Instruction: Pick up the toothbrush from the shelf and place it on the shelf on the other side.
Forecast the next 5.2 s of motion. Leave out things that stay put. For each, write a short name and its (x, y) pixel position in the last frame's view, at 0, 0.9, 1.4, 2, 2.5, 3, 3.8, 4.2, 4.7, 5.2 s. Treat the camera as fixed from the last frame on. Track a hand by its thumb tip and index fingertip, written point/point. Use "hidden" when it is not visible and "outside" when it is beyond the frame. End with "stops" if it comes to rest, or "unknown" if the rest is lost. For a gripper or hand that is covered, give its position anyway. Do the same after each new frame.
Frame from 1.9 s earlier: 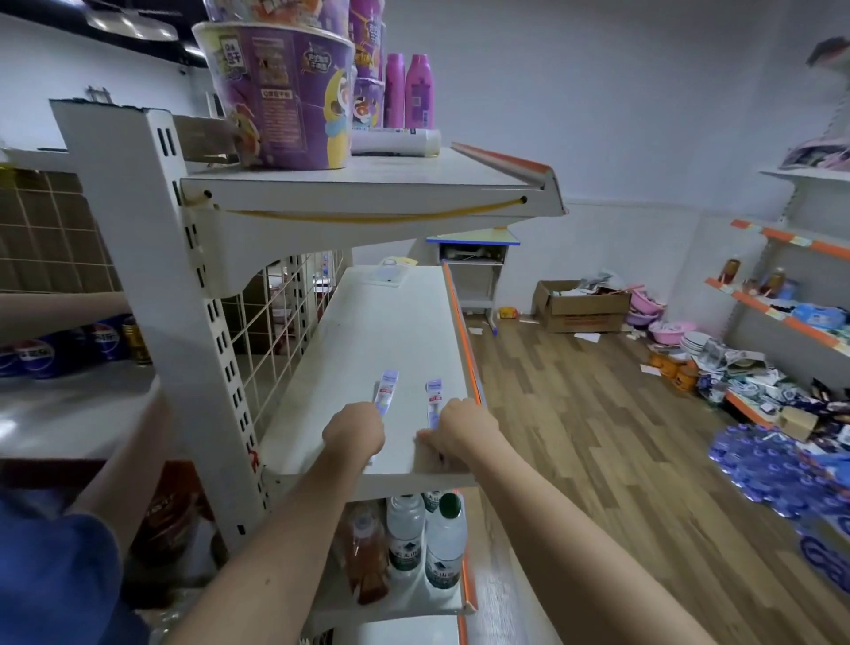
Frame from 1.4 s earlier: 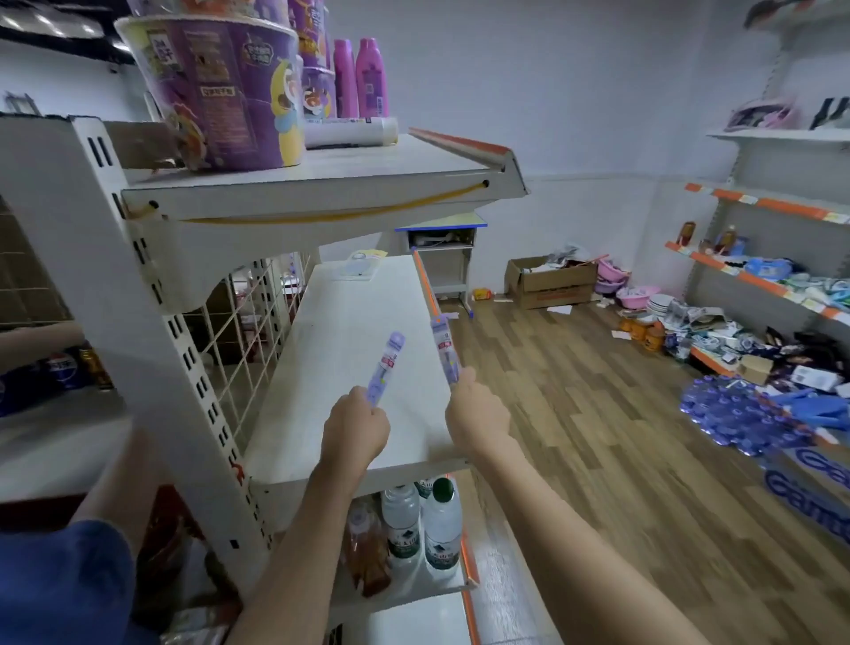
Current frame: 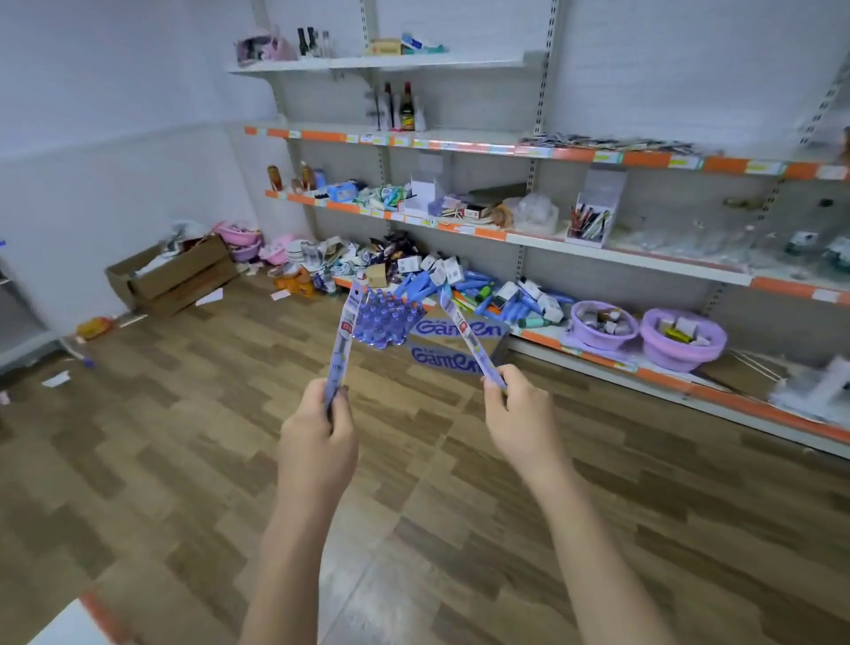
purple packaged toothbrush: (341, 350) (474, 197) (574, 159) (601, 139) (634, 136) (707, 132) (721, 123) (726, 125) (741, 146) (783, 147)
purple packaged toothbrush: (474, 346) (536, 208) (628, 167) (652, 143) (683, 138) (752, 139) (770, 128) (792, 129) (816, 157) (815, 158)
left hand: (337, 390)/(342, 415) (465, 213)/(460, 225) (570, 174)/(565, 184) (599, 149)/(595, 159) (632, 144)/(629, 152) (706, 140)/(705, 147) (721, 125)/(719, 133) (726, 129)/(726, 133) (746, 145)/(748, 138) (789, 146)/(788, 142)
right hand: (489, 376)/(490, 394) (539, 228)/(536, 237) (633, 191)/(629, 198) (654, 161)/(653, 165) (682, 152)/(680, 156) (753, 153)/(749, 160) (769, 137)/(765, 142) (791, 139)/(789, 143) (820, 152)/(820, 159) (832, 153)/(826, 157)

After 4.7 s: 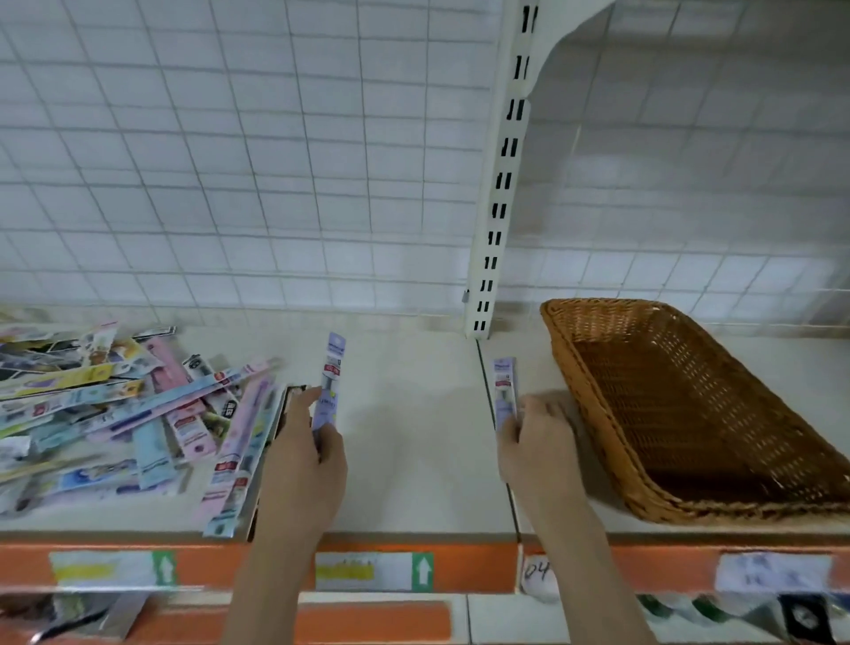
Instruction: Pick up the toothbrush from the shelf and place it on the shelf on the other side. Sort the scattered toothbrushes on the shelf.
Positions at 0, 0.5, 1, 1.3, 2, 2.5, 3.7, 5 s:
purple packaged toothbrush: (325, 402) (429, 388) (457, 410) stops
bunch of black, pink and blue toothbrush packs: (277, 458) (277, 458) (277, 458) (277, 458) (285, 454) (237, 366) (293, 381) (242, 375)
bunch of light blue toothbrush packs: hidden hidden hidden hidden (130, 399) (122, 396) (158, 329) (37, 343)
left hand: (325, 421)/(332, 389) (436, 410)/(437, 382) (441, 420)/(434, 388) (300, 421)/(308, 415) (70, 413)/(88, 416) (83, 387)/(99, 396) (140, 338)/(145, 339) (44, 360)/(15, 384)
right hand: (511, 408)/(516, 414) (537, 415)/(527, 421) (526, 417)/(516, 418) (441, 404)/(436, 407) (293, 424)/(295, 440) (261, 369)/(259, 371) (305, 397)/(302, 409) (262, 411)/(255, 414)

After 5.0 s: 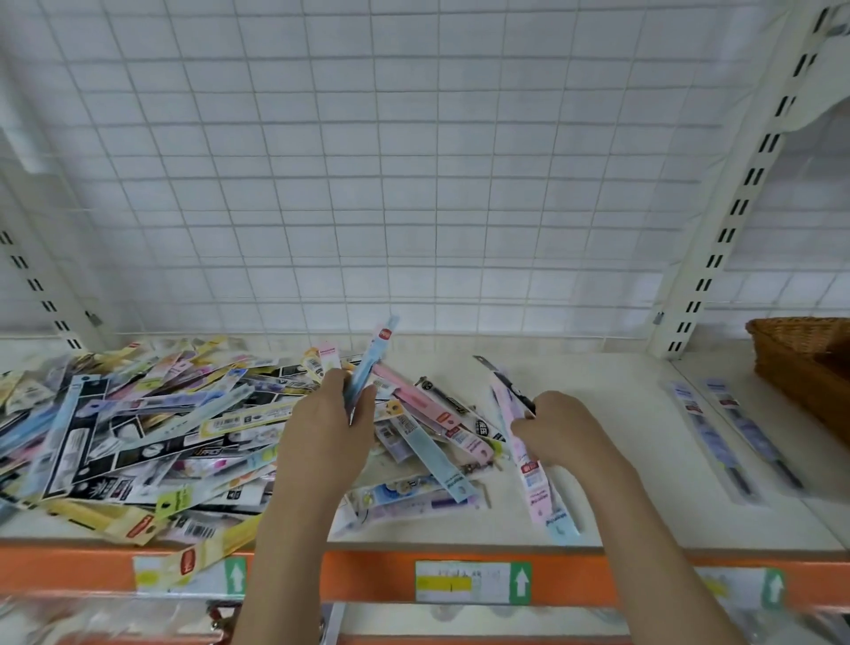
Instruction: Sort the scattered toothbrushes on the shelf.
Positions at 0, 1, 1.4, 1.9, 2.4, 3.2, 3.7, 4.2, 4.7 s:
bunch of black, pink and blue toothbrush packs: (518, 396) (442, 394) (367, 392) (375, 367) (435, 358) (374, 384) (369, 380) (345, 371) (241, 389)
bunch of light blue toothbrush packs: (367, 367) (295, 380) (281, 417) (282, 379) (298, 365) (259, 378) (283, 381) (247, 350) (198, 373)
left hand: (370, 382)/(352, 405) (296, 388)/(287, 408) (286, 443)/(269, 447) (257, 388)/(249, 410) (280, 378)/(276, 399) (255, 394)/(244, 408) (283, 395)/(267, 421) (270, 370)/(260, 397) (200, 386)/(219, 378)
right hand: (527, 431)/(537, 433) (474, 407)/(473, 393) (414, 389)/(448, 415) (448, 383)/(437, 377) (487, 368)/(485, 384) (432, 398)/(438, 415) (434, 398)/(438, 410) (424, 396)/(429, 407) (324, 414)/(327, 397)

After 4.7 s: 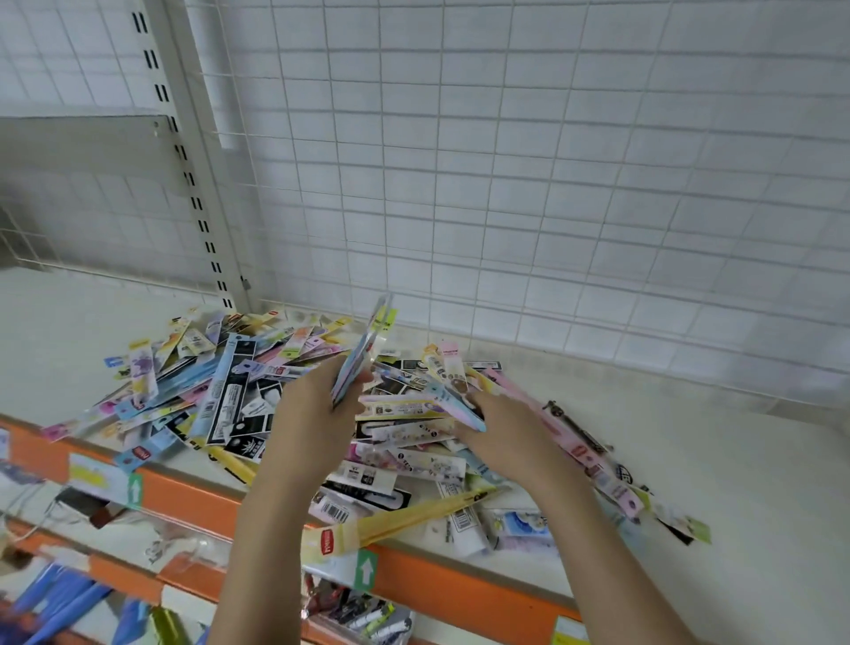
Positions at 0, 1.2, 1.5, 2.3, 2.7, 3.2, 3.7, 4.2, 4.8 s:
bunch of black, pink and blue toothbrush packs: (454, 403) (603, 391) (599, 388) (624, 388) (663, 365) (788, 419) outside outside outside
bunch of light blue toothbrush packs: (357, 359) (422, 371) (424, 368) (443, 324) (436, 317) (523, 348) (635, 403) (824, 493) outside
left hand: (356, 373)/(372, 368) (428, 384)/(416, 394) (433, 391)/(414, 391) (429, 337)/(422, 350) (464, 333)/(457, 354) (566, 363)/(554, 388) (721, 425)/(708, 439) outside outside
right hand: (456, 422)/(456, 403) (577, 409)/(595, 394) (584, 391)/(614, 412) (624, 370)/(615, 373) (630, 363)/(638, 367) (751, 417)/(769, 419) outside outside outside

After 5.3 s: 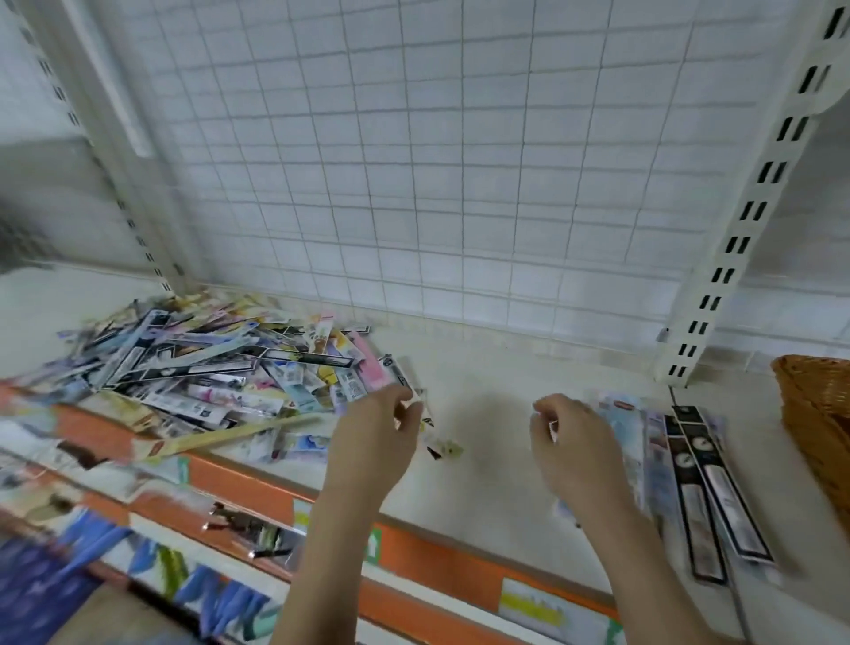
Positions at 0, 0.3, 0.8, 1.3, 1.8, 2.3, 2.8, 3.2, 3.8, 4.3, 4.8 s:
bunch of black and white toothbrush packs: (308, 358) (308, 358) (308, 358) (318, 368) (333, 336) (323, 334) (227, 344) (229, 355) (280, 326) (294, 315) (297, 317)
bunch of black, yellow and purple toothbrush packs: (197, 370) (197, 370) (197, 370) (197, 370) (197, 370) (196, 342) (62, 274) (76, 278) (160, 266) (217, 278) (152, 239)
left hand: (418, 395)/(414, 385) (276, 370)/(281, 375) (149, 330)/(158, 336) (153, 335)/(161, 334) (175, 348)/(179, 340) (176, 337)/(193, 343) (89, 291)/(94, 295) (78, 299)/(86, 268) (170, 281)/(164, 291) (226, 303)/(209, 305) (182, 256)/(174, 260)
right hand: (539, 408)/(533, 399) (419, 389)/(415, 392) (282, 354)/(280, 357) (284, 358)/(301, 349) (314, 346)/(325, 327) (290, 340)/(303, 333) (179, 340)/(190, 333) (180, 354)/(195, 345) (233, 318)/(252, 294) (235, 305)/(264, 308) (248, 311)/(259, 323)

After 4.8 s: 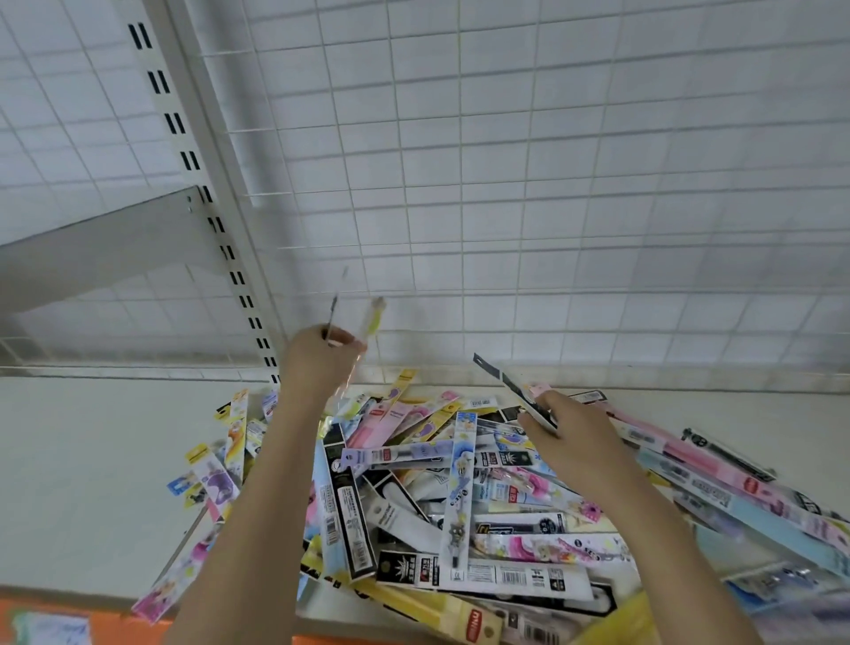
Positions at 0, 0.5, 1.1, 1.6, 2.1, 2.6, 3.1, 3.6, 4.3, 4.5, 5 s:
bunch of black and white toothbrush packs: (523, 398) (499, 420) (485, 430) (592, 401) (580, 415) (467, 422) (454, 410) (475, 391) (470, 406) (465, 396) (375, 407)
bunch of black, yellow and purple toothbrush packs: (335, 326) (326, 357) (337, 389) (439, 414) (427, 404) (348, 388) (329, 406) (307, 421) (336, 419) (311, 390) (246, 397)
left hand: (364, 342)/(359, 349) (352, 363)/(374, 384) (354, 415)/(347, 380) (445, 433)/(423, 420) (439, 414)/(418, 452) (356, 414)/(350, 435) (340, 418)/(325, 454) (309, 443)/(291, 466) (332, 443)/(307, 466) (306, 408)/(310, 423) (257, 411)/(243, 437)
right hand: (519, 409)/(530, 421) (496, 435)/(507, 451) (479, 450)/(503, 466) (565, 423)/(594, 455) (573, 437)/(589, 464) (474, 445)/(484, 457) (470, 427)/(473, 432) (468, 405)/(487, 441) (465, 415)/(474, 435) (465, 409)/(473, 438) (365, 429)/(394, 432)

